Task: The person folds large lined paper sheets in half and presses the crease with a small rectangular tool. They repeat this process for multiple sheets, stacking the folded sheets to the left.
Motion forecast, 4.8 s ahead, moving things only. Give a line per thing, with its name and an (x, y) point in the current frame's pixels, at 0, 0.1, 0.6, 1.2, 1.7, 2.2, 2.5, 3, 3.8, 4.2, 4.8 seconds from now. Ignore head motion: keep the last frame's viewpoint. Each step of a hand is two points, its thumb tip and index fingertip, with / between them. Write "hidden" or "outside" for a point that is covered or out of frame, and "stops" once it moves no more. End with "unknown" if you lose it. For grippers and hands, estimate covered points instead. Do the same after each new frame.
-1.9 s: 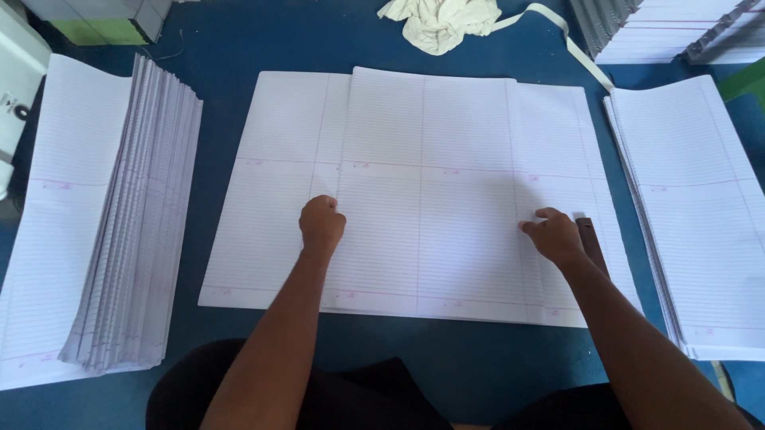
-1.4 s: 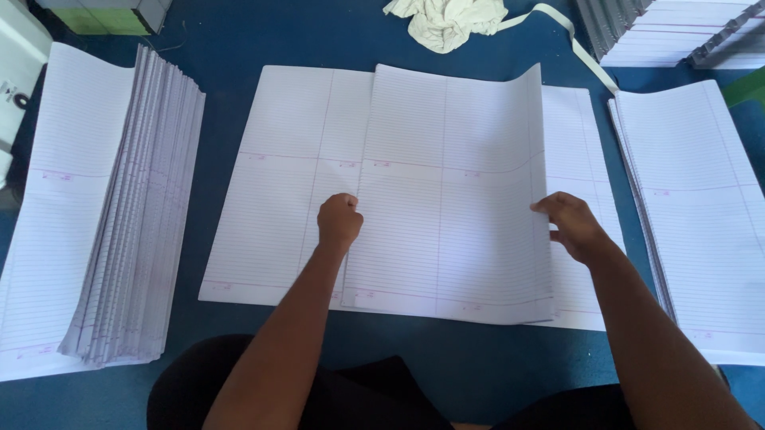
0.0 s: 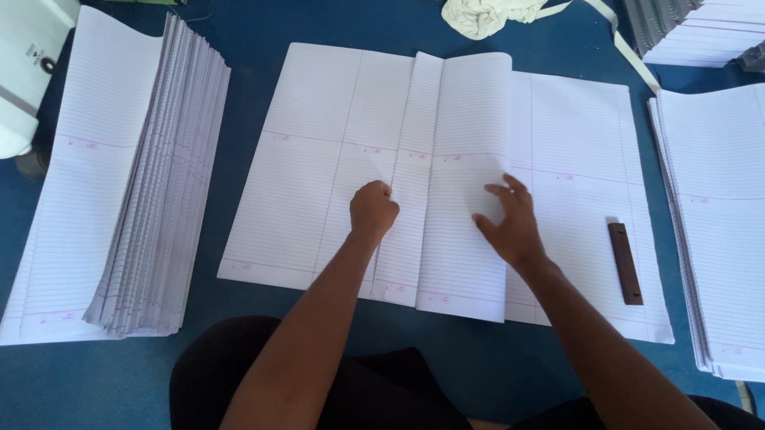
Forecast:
left hand: (388, 205)/(389, 198) (387, 205)/(389, 200) (413, 201)/(390, 203) (412, 209)/(390, 199) (403, 208)/(391, 203) (396, 205)/(390, 198) (393, 205)/(390, 197) (395, 205)/(391, 198) (394, 205)/(392, 197) (392, 204)/(394, 186) (402, 201)/(406, 188)
right hand: (477, 219)/(491, 189) (482, 209)/(504, 182) (457, 211)/(493, 178) (471, 204)/(490, 178) (456, 210)/(482, 178) (465, 202)/(490, 175) (460, 204)/(487, 176) (461, 204)/(487, 177) (457, 206)/(484, 178) (455, 208)/(482, 179) (502, 207)/(520, 182)

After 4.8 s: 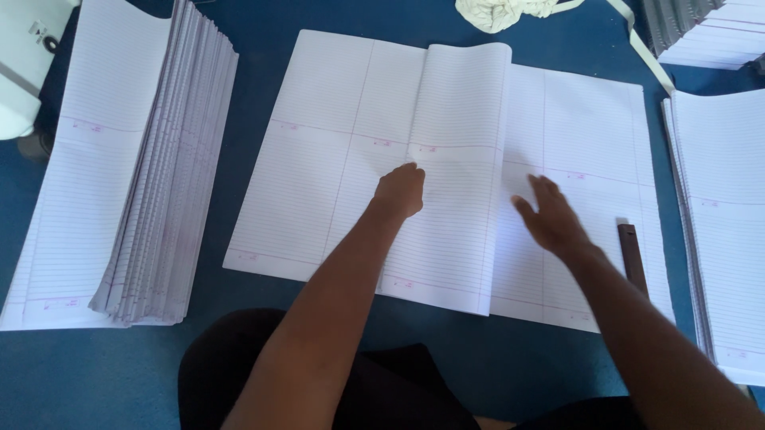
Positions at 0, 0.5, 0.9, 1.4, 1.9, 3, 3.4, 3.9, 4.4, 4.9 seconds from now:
small dark brown rectangular creasing tool: (632, 260) (639, 268) (632, 263) (629, 252) (528, 179) (505, 160) (507, 130) (508, 97) (507, 72) (509, 63)
left hand: (411, 192)/(416, 179) (418, 204)/(421, 184) (419, 204)/(427, 165) (421, 203)/(427, 164) (421, 209)/(423, 168) (437, 199)/(438, 152) (437, 195)/(438, 152) (431, 199)/(438, 151) stops
right hand: (515, 200)/(533, 175) (615, 263)/(642, 255) (617, 265)/(632, 260) (614, 258)/(638, 245) (534, 200)/(529, 180) (511, 180)/(496, 169) (511, 151)/(497, 142) (509, 120)/(512, 115) (520, 102)/(502, 86) (525, 93)/(509, 74)

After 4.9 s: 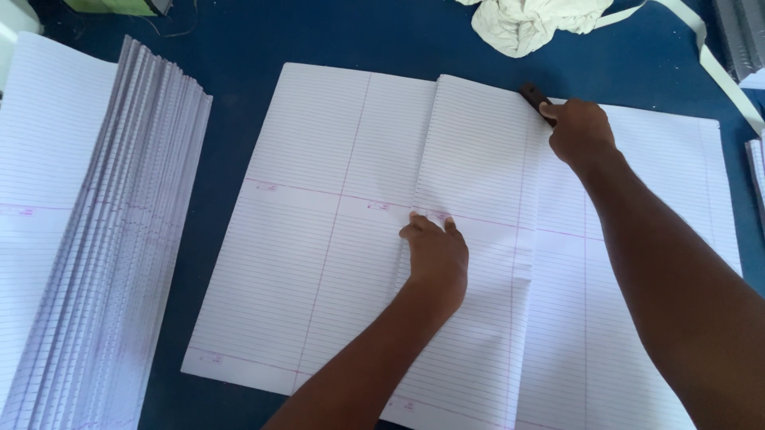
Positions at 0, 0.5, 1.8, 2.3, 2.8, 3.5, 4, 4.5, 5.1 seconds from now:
small dark brown rectangular creasing tool: (547, 109) (543, 162) (531, 300) (530, 359) (518, 414) outside (649, 425) outside outside
left hand: (437, 289)/(446, 217) (435, 273)/(447, 216) (427, 273)/(425, 269) (433, 273)/(426, 243) (429, 273)/(426, 241) (421, 313)/(432, 282) (418, 319)/(436, 290) stops
right hand: (564, 135)/(543, 109) (558, 174)/(540, 148) (548, 300)/(520, 264) (546, 352)/(515, 316) (530, 410)/(504, 371) outside/(502, 413) (643, 401)/(611, 355) outside outside

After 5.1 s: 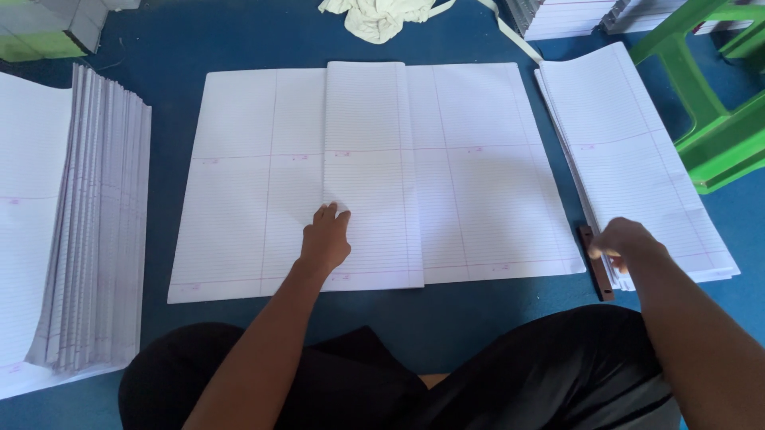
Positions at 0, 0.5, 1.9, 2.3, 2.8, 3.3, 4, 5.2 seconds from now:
folded set of lined paper sheets: (372, 171) (369, 171) (350, 177) (343, 171) (330, 139) (309, 185) (256, 147) (71, 217)
left hand: (336, 236)/(345, 213) (336, 236)/(342, 213) (374, 175)/(367, 169) (343, 151)/(338, 123) (279, 115)/(277, 87) (251, 180)/(237, 174) (161, 135)/(149, 118) outside
right hand: (591, 254)/(605, 252) (492, 209)/(504, 196) (363, 217)/(369, 205) (355, 196)/(353, 202) (337, 180)/(338, 190) (311, 213)/(321, 215) (228, 182)/(242, 172) outside/(37, 243)

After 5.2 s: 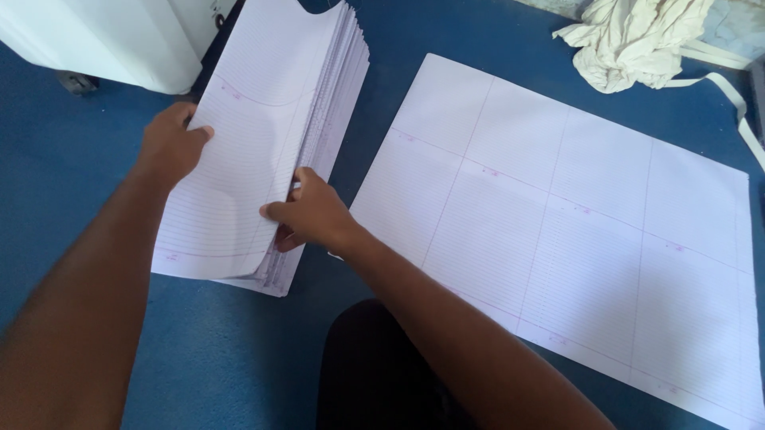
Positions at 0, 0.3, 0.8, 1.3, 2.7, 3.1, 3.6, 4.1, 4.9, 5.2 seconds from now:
folded set of lined paper sheets: (245, 137) (243, 139) (236, 143) (223, 130) (223, 130) (223, 130) (223, 130) hidden hidden hidden
left hand: (208, 130)/(201, 116) (213, 139)/(199, 122) (227, 120)/(214, 97) (411, 157)/(412, 149) (539, 314)/(534, 293) (538, 314)/(531, 294) (539, 315)/(533, 297) (538, 315)/(533, 297) (550, 321)/(547, 302) (612, 363)/(617, 341)
right hand: (264, 209)/(290, 180) (264, 226)/(297, 176) (353, 197)/(363, 171) (463, 220)/(465, 208) (756, 401)/outside (750, 401)/(757, 412) (750, 408)/(755, 417) (740, 405)/(755, 414) (735, 400)/(754, 413) (739, 398)/(753, 410)

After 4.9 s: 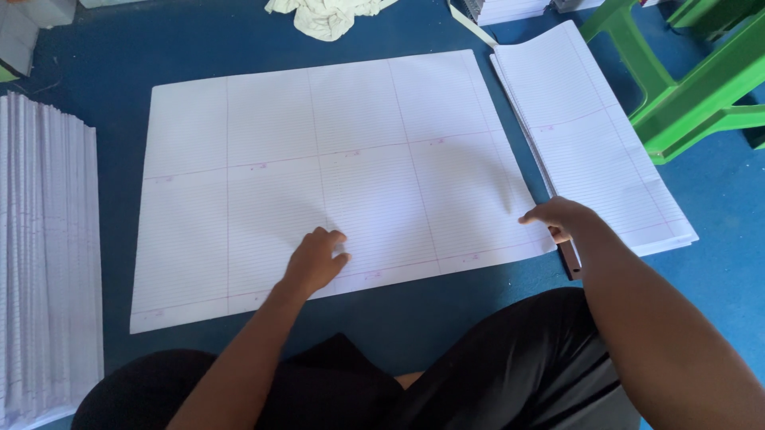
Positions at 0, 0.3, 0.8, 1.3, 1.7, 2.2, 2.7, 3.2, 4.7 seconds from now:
large open lined paper sheets: (329, 180) (329, 180) (329, 180) (329, 180) (328, 185) (325, 189) (323, 189) (312, 197) (310, 198)
left hand: (347, 256)/(343, 240) (407, 258)/(405, 238) (476, 278)/(468, 250) (490, 237)/(473, 230) (504, 208)/(490, 208) (489, 187)/(487, 189) (456, 162)/(459, 167) (441, 151)/(447, 158) (486, 152)/(452, 147)
right hand: (523, 225)/(538, 226) (523, 222)/(538, 224) (513, 220)/(536, 217) (534, 230)/(541, 236) (548, 243)/(553, 260) (536, 245)/(548, 262) (529, 263)/(537, 263) (532, 270)/(533, 267) (529, 273)/(532, 273)

